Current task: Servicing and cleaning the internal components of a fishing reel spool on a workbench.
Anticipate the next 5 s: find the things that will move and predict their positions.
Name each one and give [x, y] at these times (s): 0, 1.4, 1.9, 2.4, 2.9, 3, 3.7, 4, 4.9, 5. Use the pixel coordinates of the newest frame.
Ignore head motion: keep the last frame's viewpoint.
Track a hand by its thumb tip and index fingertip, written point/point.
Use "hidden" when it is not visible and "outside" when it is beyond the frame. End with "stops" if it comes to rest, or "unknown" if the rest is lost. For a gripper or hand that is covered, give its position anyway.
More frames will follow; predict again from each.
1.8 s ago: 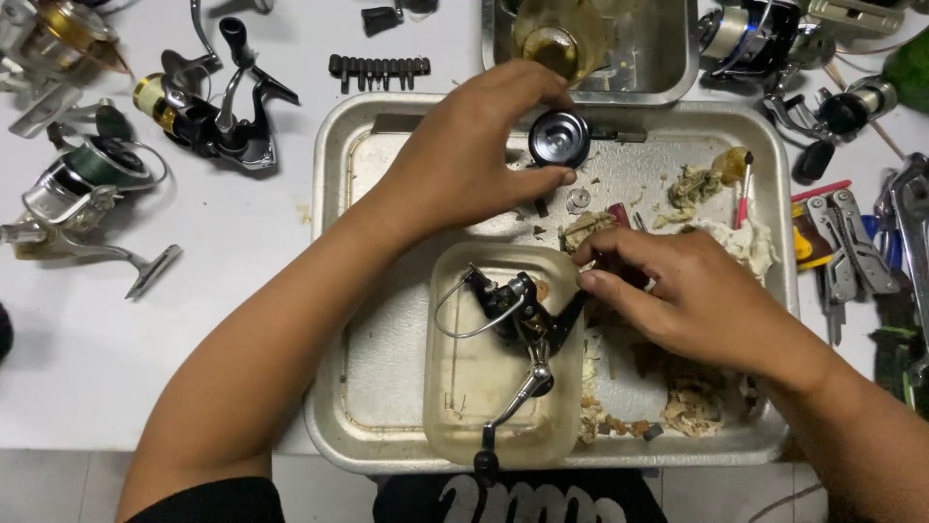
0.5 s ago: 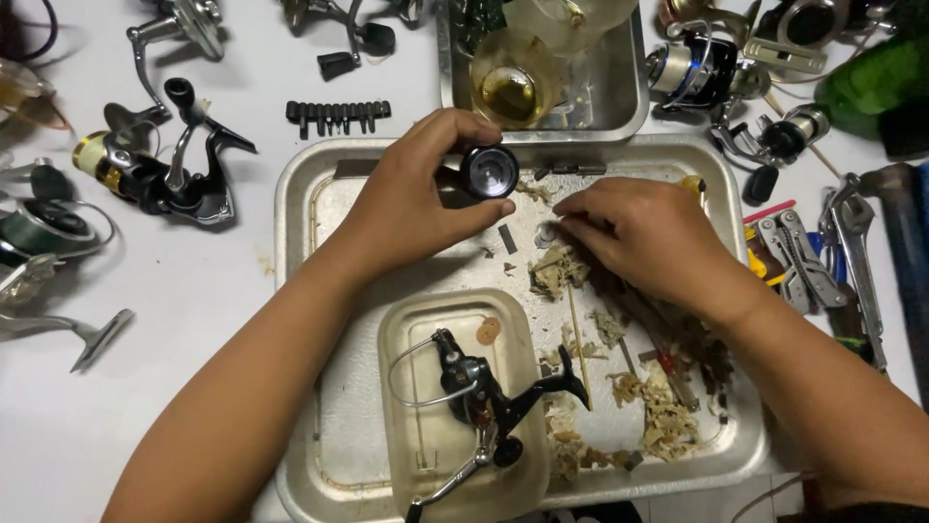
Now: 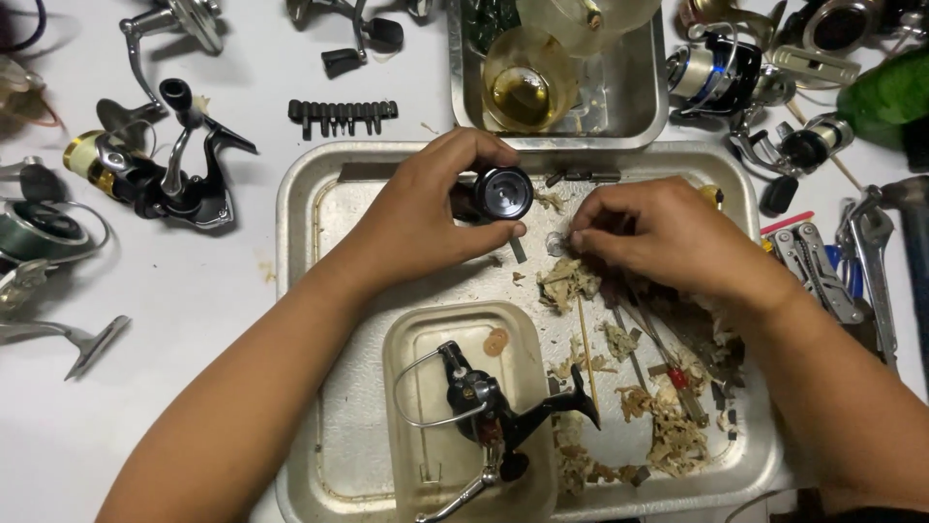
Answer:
silver metal washer: [557, 243] [566, 244] [579, 195] [581, 266] [606, 195] [599, 190] [576, 180] [580, 186] [573, 191] [571, 192]
right hand: [577, 243]/[568, 240] [582, 246]/[579, 253] [595, 197]/[596, 198] [595, 269]/[589, 297] [631, 193]/[632, 193] [611, 189]/[611, 185] [598, 198]/[594, 185] [586, 189]/[588, 191] [589, 204]/[575, 176] [590, 206]/[575, 178]

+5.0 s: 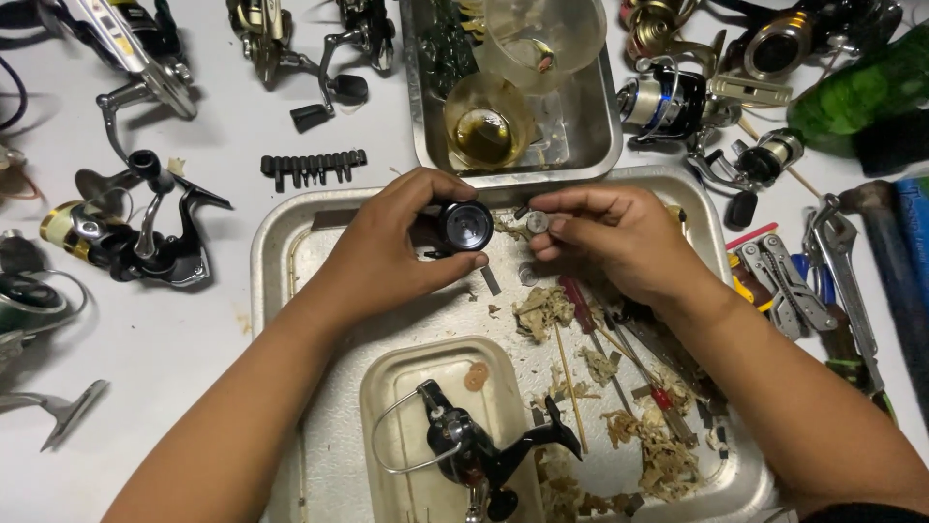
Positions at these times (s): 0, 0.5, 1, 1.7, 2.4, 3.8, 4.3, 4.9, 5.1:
black reel spool: [464, 227] [463, 223] [459, 225] [462, 225] [479, 254] [465, 251] [472, 255] stops
silver metal washer: [537, 222] [556, 219] hidden hidden hidden hidden hidden hidden hidden
brown drag washer: [478, 373] [478, 373] hidden hidden [498, 234] hidden [482, 263] [473, 255] [474, 256]
left hand: [474, 262]/[468, 204] [474, 260]/[462, 198] [478, 261]/[460, 205] [480, 261]/[466, 203] [491, 297]/[490, 229] stops
right hand: [553, 236]/[537, 210] [579, 214]/[562, 219] [514, 366]/[516, 379] [509, 374]/[502, 385] [506, 235]/[507, 244] [486, 262]/[474, 245] [492, 251]/[483, 253] [509, 231]/[502, 228] [496, 253]/[491, 251]

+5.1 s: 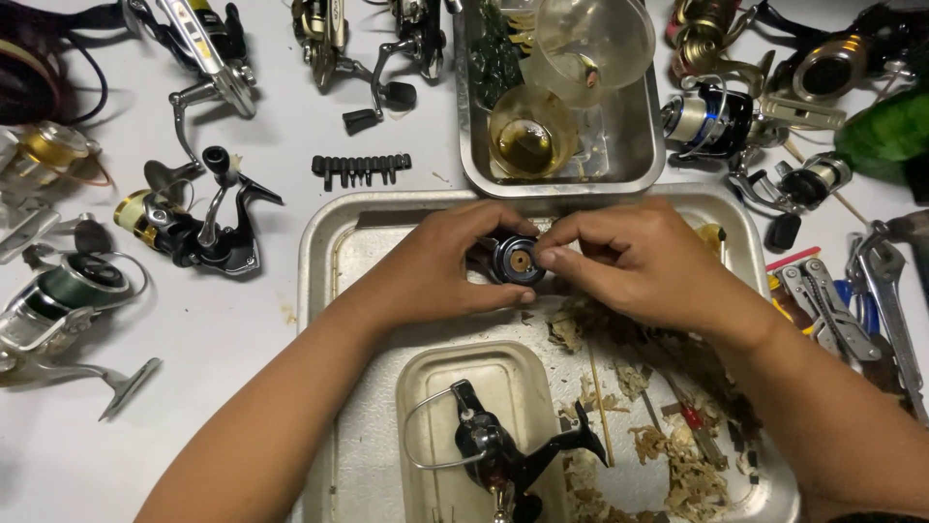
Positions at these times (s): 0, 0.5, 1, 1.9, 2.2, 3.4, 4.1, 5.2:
black reel spool: [517, 260] [516, 259] [513, 249] [514, 252] [511, 254] [509, 241] [505, 232] [513, 245]
silver metal washer: hidden hidden hidden [539, 226] [533, 229] [511, 240] [506, 232] [514, 245]
left hand: [531, 298]/[529, 238] [530, 298]/[531, 237] [522, 285]/[520, 220] [524, 287]/[524, 221] [525, 291]/[524, 227] [518, 276]/[515, 212] [518, 266]/[508, 206] [519, 280]/[519, 216]
right hand: [542, 260]/[536, 258] [550, 242]/[540, 246] [563, 235]/[547, 226] [547, 243]/[541, 202] [532, 250]/[519, 219] [575, 250]/[568, 236] [577, 280]/[572, 258] [558, 236]/[558, 228]

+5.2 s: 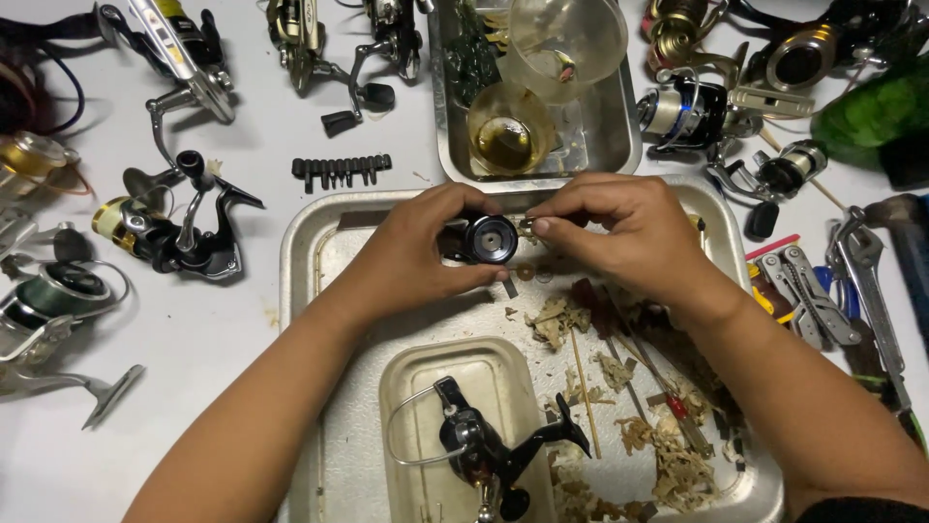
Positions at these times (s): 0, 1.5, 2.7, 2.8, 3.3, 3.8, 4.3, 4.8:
silver metal washer: hidden hidden [553, 211] [557, 204] hidden hidden hidden [490, 246]
brown drag washer: [525, 270] [492, 243] [486, 232] [486, 234] [492, 242] hidden hidden hidden
right hand: [534, 228]/[533, 221] [497, 243]/[497, 237] [568, 223]/[540, 192] [567, 220]/[544, 188] [549, 219]/[540, 190] [505, 256]/[489, 238] [499, 247]/[479, 245] [509, 245]/[486, 238]

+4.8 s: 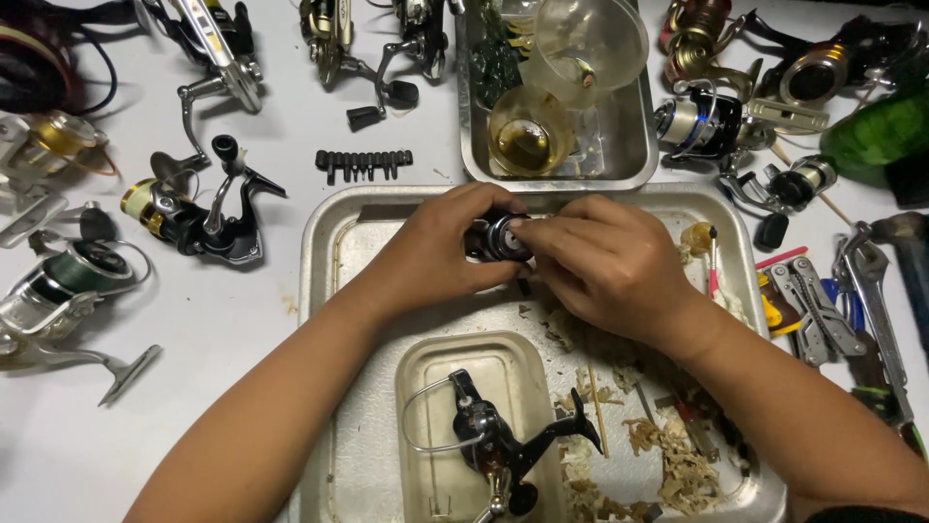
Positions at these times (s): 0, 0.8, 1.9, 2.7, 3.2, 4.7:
black reel spool: [507, 238] [501, 206] [499, 200] [498, 194] [489, 195] [478, 209]
silver metal washer: [512, 241] [501, 207] [499, 203] [499, 196] [490, 198] [478, 210]
translucent plastic tub: [478, 433] [478, 433] [478, 433] [478, 433] [484, 447] [392, 442]
black reel body without spool: [486, 436] [486, 436] [486, 436] [486, 436] [492, 432] [414, 444]
stained tissue wad: [565, 325] [566, 322] [640, 386] stops
left hand: [514, 271]/[521, 211] [518, 238]/[503, 183] [522, 232]/[499, 175] [522, 225]/[490, 164] [513, 225]/[493, 162] [496, 250]/[483, 178]
right hand: [531, 241]/[511, 232] [577, 331]/[558, 292] [626, 459]/[624, 333] [550, 507]/[582, 367] [562, 483]/[560, 417] [615, 378]/[611, 340]

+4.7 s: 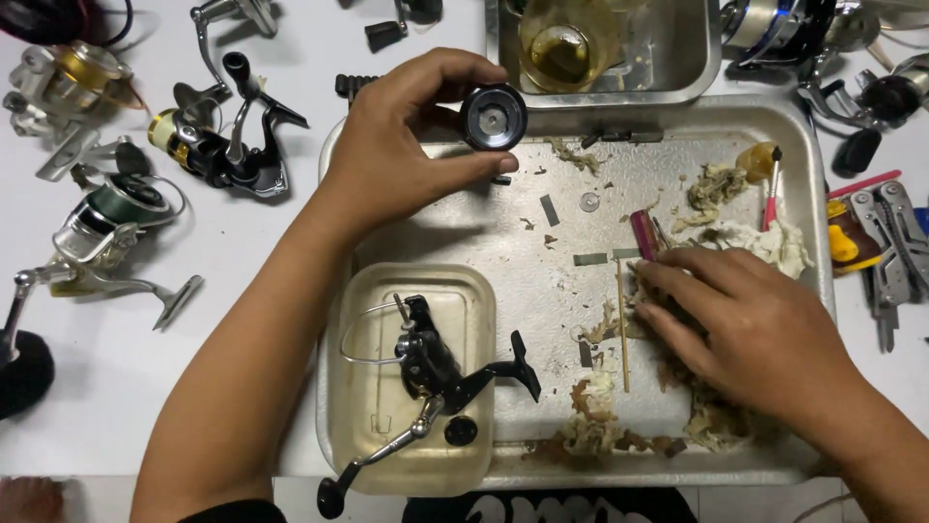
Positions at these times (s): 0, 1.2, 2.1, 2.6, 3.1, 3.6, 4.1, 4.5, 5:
black reel spool: [493, 118] [512, 159] [510, 153] [503, 140] stops
silver metal washer: [493, 119] [512, 159] [510, 153] [503, 139] stops
crumpled white tissue: [752, 247] [752, 247] [752, 247] [769, 251] [796, 253] [814, 266] [722, 210] stops
stained tissue wad: [669, 317] [669, 317] [669, 317] [669, 317] [669, 317] [669, 317] [668, 335] [837, 264] [687, 331]
left hand: [513, 165]/[498, 81] [518, 203]/[521, 126] [519, 195]/[520, 129] [508, 179]/[490, 130] [509, 180]/[490, 149] [511, 179]/[495, 146] [516, 176]/[495, 145] [517, 174]/[496, 140] [510, 172]/[499, 134]
right hand: [645, 310]/[643, 270] [597, 203]/[594, 185] [710, 129]/[691, 115] [843, 195]/[817, 197] [819, 220]/[824, 220] [869, 224]/[897, 236] [665, 372]/[658, 308] [826, 294]/[843, 262] [605, 452]/[566, 422]

